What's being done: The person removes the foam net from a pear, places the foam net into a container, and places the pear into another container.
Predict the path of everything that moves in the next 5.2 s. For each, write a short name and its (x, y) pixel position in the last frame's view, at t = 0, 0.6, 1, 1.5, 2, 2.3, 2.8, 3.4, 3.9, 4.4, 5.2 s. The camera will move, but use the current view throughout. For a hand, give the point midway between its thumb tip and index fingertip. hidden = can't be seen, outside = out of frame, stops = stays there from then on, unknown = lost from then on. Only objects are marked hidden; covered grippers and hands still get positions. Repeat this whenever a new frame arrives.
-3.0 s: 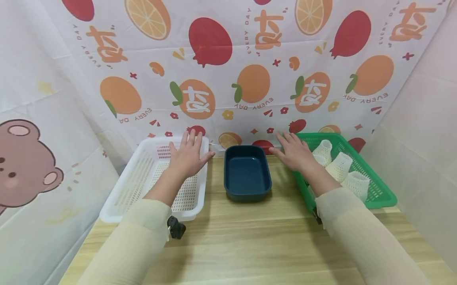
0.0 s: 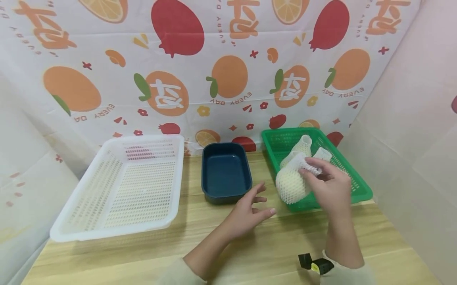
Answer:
yellow pear: (291, 186) (252, 196) (236, 198) (225, 205) (228, 216) (229, 218) stops
white foam net: (295, 180) (255, 189) (237, 191) (228, 197) (229, 212) (229, 213) stops
left hand: (258, 195) (241, 188) (230, 192) (220, 201) (223, 214) (224, 214) (224, 216) (218, 207) stops
right hand: (291, 166) (247, 176) (228, 180) (217, 190) (221, 207) (221, 208) (220, 210) (221, 210) (222, 209) (219, 209) (216, 206)

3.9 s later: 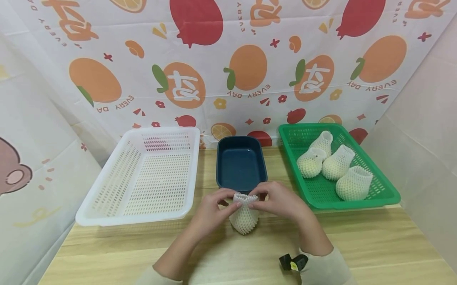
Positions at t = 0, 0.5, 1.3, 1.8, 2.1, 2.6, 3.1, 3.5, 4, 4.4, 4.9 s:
white foam net: (244, 213) (244, 213) (244, 213) (244, 211) (245, 210) (245, 209) (245, 209) (244, 208) (244, 206) (247, 201) (245, 195)
right hand: (236, 205) (233, 204) (230, 202) (231, 200) (233, 199) (237, 203) (233, 203) (231, 203) (232, 200) (234, 196) (230, 196)

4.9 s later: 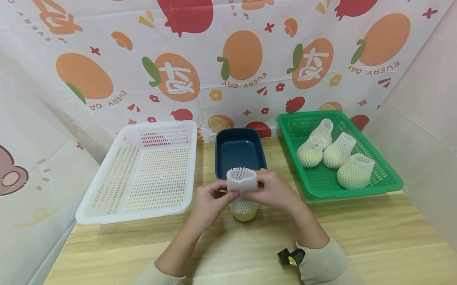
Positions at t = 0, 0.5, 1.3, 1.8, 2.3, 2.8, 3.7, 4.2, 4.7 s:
white foam net: (243, 189) (241, 185) (241, 181) (238, 170) (241, 163) (241, 163) (239, 167) (239, 172) (238, 173)
left hand: (226, 191) (225, 189) (238, 184) (226, 157) (216, 153) (214, 161) (218, 164) (228, 179) (227, 181)
right hand: (228, 191) (223, 192) (226, 191) (228, 187) (242, 169) (247, 163) (238, 167) (238, 176) (237, 169)

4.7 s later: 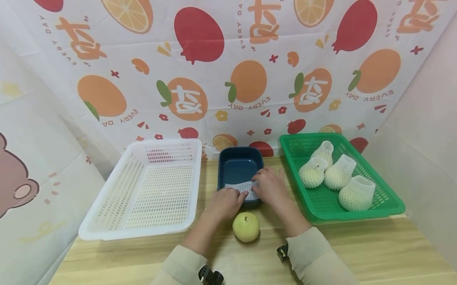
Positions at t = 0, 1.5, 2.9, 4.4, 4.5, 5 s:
yellow pear: (246, 227) (246, 227) (246, 220) (233, 200) (232, 200) (231, 196)
white foam net: (241, 189) (238, 194) (252, 199) stops
left hand: (231, 197) (230, 199) (232, 199) (223, 197) (222, 197) (222, 193)
right hand: (241, 185) (236, 199) (230, 210) (227, 183) (225, 184) (225, 186)

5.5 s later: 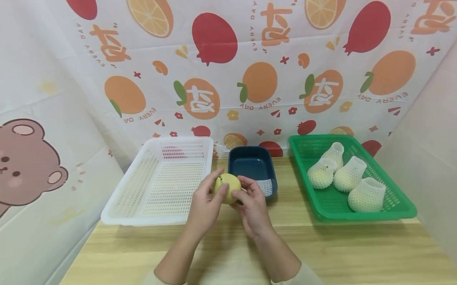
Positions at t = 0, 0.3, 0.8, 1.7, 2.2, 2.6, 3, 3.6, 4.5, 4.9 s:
yellow pear: (227, 188) (210, 187) (188, 187) (189, 199) (191, 203) stops
left hand: (214, 177) (196, 175) (181, 181) (181, 194) (183, 200) (184, 198) (190, 186) (247, 184) (313, 212) (312, 212)
right hand: (222, 184) (205, 190) (182, 195) (184, 204) (185, 205) (197, 200) (239, 186) (321, 161) (355, 183) (356, 183)

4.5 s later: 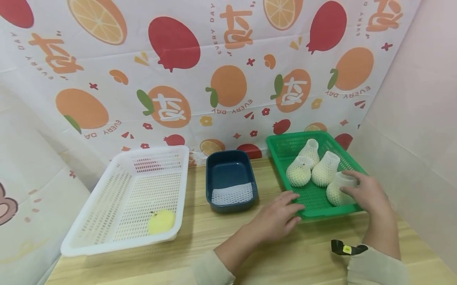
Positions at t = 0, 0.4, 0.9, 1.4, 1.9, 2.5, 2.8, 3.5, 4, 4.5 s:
yellow pear: (340, 192) (339, 194) (330, 188) (313, 180) (280, 195) (255, 212) (247, 222) (245, 228) stops
white foam net: (342, 189) (341, 190) (333, 185) (316, 177) (282, 192) (255, 209) (247, 218) (244, 223) stops
left hand: (292, 214) (291, 214) (292, 214) (285, 200) (261, 196) (245, 210) (238, 220) (227, 224) (226, 219) (226, 224)
right hand: (330, 179) (331, 179) (325, 171) (313, 165) (276, 182) (245, 198) (235, 206) (230, 211) (238, 215) (238, 220)

